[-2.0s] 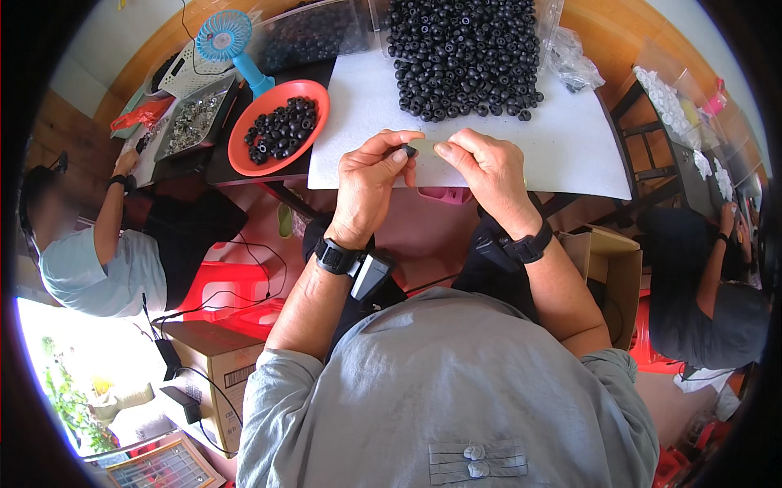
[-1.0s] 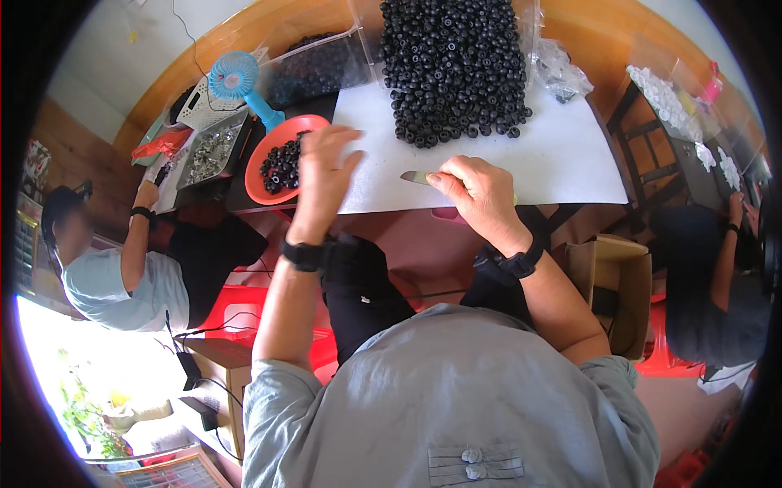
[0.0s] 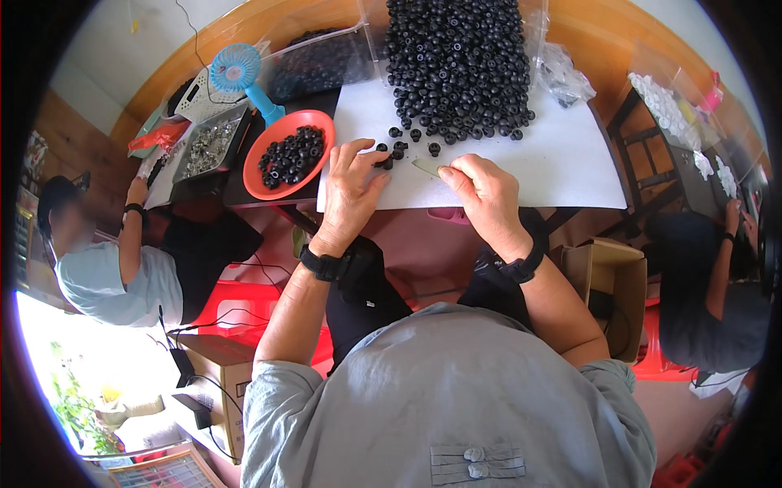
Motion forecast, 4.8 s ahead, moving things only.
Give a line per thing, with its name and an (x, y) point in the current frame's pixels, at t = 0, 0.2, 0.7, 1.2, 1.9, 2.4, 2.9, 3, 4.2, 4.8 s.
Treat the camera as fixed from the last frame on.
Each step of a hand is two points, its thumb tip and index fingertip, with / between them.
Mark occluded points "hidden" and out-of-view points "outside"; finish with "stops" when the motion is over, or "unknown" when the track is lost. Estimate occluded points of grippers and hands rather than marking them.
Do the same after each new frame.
black plastic bead: (386, 163) (387, 162) (397, 163) (400, 160) (404, 161) (405, 163) (412, 166) (413, 166) (411, 175) (354, 157)
left hand: (382, 177)/(384, 156) (389, 175)/(383, 158) (394, 171)/(396, 157) (395, 167)/(395, 154) (402, 165)/(409, 155) (398, 163)/(413, 153) (406, 168)/(420, 153) (405, 168)/(420, 151) (404, 173)/(417, 157) (346, 162)/(355, 145)
right hand: (444, 169)/(454, 175) (433, 171)/(450, 177) (445, 173)/(448, 166) (470, 177)/(458, 167) (448, 159)/(453, 157) (440, 157)/(453, 165) (438, 159)/(453, 167) (437, 159)/(451, 166) (434, 165)/(453, 173) (430, 178)/(454, 180)

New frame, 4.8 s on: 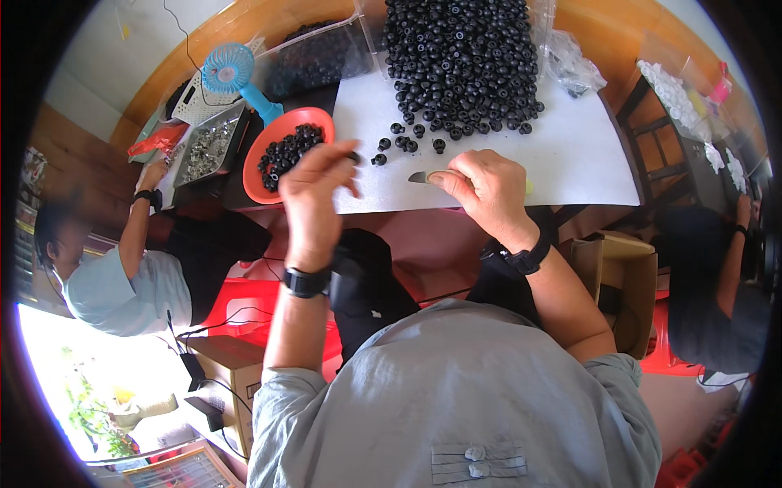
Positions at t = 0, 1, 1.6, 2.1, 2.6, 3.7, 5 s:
small knife: (425, 178) (425, 176) (439, 154) (436, 161) (435, 164) (434, 163) (429, 179)
black plastic bead: (379, 159) (398, 164) (423, 162) (418, 167) (418, 169) (416, 170) hidden
black plastic bead: (384, 144) (361, 141) stops
left hand: (345, 163)/(353, 144) (393, 171)/(397, 160) (414, 163)/(424, 154) (411, 170)/(423, 152) (411, 172)/(424, 154) (410, 171)/(424, 155) (284, 157)/(284, 141)
right hand: (434, 177)/(459, 177) (431, 177)/(456, 178) (450, 154)/(462, 162) (446, 160)/(461, 166) (445, 163)/(462, 169) (445, 162)/(462, 167) (437, 177)/(461, 181)

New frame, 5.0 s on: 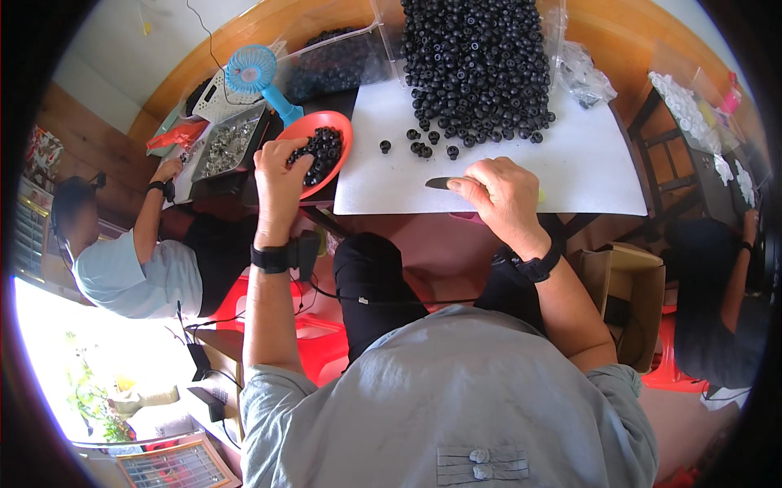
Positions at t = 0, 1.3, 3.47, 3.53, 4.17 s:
black plastic bead: (385, 146) (393, 166) (416, 173) stops
left hand: (304, 156)/(305, 141) (392, 173)/(395, 163) (414, 180)/(425, 164) stops

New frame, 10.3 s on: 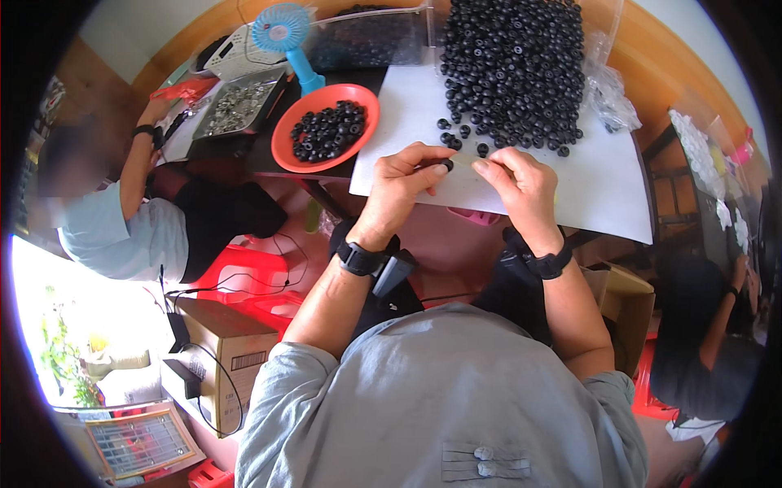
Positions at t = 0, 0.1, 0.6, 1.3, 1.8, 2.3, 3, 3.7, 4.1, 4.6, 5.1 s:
small knife: (467, 162) (465, 163) (474, 164) (472, 162) (472, 162) (469, 166) (469, 166) (464, 180) (463, 180) (466, 193) (470, 176)
black plastic bead: (446, 165) (445, 165) (440, 162) (446, 162) (450, 165) (446, 167) (450, 171) (401, 152) hidden hidden hidden
black plastic bead: (455, 144) (455, 144) (455, 144) (455, 144) (455, 144) (455, 144) (455, 144) (455, 144) (455, 144) (451, 144) (434, 157)
left hand: (444, 171)/(455, 155) (442, 171)/(452, 154) (435, 166)/(445, 152) (440, 163)/(452, 151) (444, 168)/(458, 151) (444, 168)/(458, 156) (444, 171)/(459, 157) (396, 154)/(405, 137) (402, 147)/(409, 125) (447, 150)/(452, 139) (432, 164)/(435, 151)
right hand: (480, 162)/(492, 169) (479, 165)/(491, 171) (487, 167)/(498, 174) (485, 164)/(495, 172) (485, 164)/(494, 173) (480, 169)/(493, 177) (480, 167)/(494, 173) (475, 178)/(493, 184) (474, 181)/(492, 185) (476, 190)/(494, 192) (483, 179)/(495, 180)

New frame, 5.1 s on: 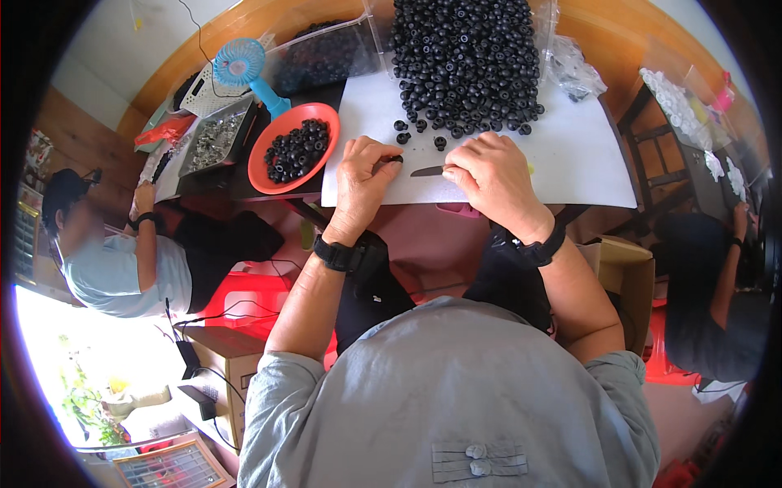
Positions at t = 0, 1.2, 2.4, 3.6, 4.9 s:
black plastic bead: (397, 159) (407, 160) (409, 168) (407, 169) (408, 174)
left hand: (397, 166)/(398, 152) (402, 159)/(412, 151) (404, 170)/(416, 150) (400, 170)/(416, 157) (401, 174)/(414, 158)

